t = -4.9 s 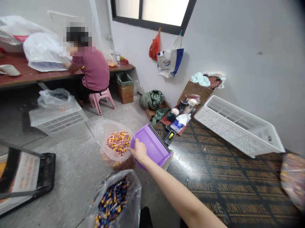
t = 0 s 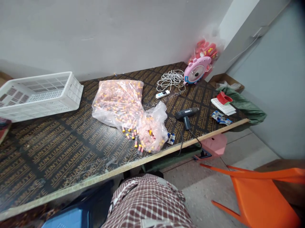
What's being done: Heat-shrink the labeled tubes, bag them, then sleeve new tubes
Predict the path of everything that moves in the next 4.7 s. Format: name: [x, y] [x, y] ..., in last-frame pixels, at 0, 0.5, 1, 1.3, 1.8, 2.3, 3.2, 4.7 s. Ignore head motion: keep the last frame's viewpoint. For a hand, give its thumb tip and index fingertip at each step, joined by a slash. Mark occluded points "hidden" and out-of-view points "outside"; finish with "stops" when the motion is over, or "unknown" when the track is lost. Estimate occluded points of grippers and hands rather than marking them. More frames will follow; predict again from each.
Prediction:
blue battery blister pack: [171, 138] [171, 138] [172, 136] [161, 149] [149, 163] [154, 160] hidden [83, 163]
torn battery blister pack piece: hidden hidden hidden hidden hidden hidden [201, 174] [98, 162]

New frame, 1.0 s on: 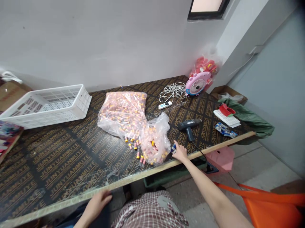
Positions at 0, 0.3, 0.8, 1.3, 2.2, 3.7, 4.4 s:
blue battery blister pack: [174, 149] [163, 162] [151, 177] [155, 174] hidden [85, 175] [79, 171]
torn battery blister pack piece: hidden hidden hidden hidden [205, 193] [99, 174] [108, 174]
left hand: [116, 189]/[114, 190] [160, 165]/[158, 157] [155, 177]/[151, 164] [159, 177]/[155, 166] unknown
right hand: [175, 155]/[175, 141] [161, 171]/[170, 150] [151, 172]/[151, 158] [160, 167]/[162, 159] [212, 189]/[212, 186] [95, 172]/[96, 168] [116, 184]/[118, 180]

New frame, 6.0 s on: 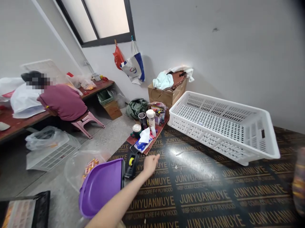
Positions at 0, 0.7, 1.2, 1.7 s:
dark green mug with pale lid: [137, 131] [137, 131] [137, 131] [135, 158]
left hand: [159, 155]/[159, 162] [131, 127]/[134, 129] [130, 128]/[134, 134] [130, 160]/[127, 167]

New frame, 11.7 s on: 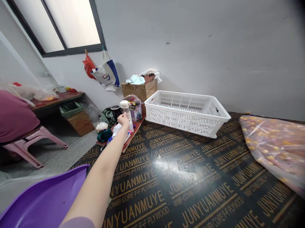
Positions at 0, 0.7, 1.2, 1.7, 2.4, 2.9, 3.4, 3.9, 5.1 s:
small translucent white bottle: [131, 125] [132, 119] [130, 123] [183, 184] outside outside outside [171, 196] [132, 125]
left hand: [126, 111]/[131, 115] [135, 112]/[135, 117] [132, 122]/[131, 121] [178, 175]/[176, 173] outside outside outside [142, 199]/[144, 225] [127, 173]/[129, 178]

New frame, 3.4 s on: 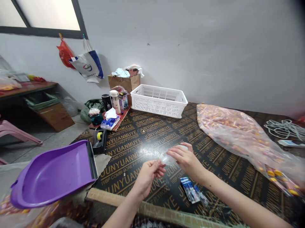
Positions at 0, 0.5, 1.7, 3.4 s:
small translucent white bottle: [179, 151] [151, 142] [121, 112] hidden
left hand: [161, 160]/[165, 167] [136, 138]/[137, 150] [123, 138]/[124, 141] [145, 186]/[142, 189]
right hand: [174, 156]/[166, 155] [149, 142]/[148, 137] [120, 111]/[121, 109] outside

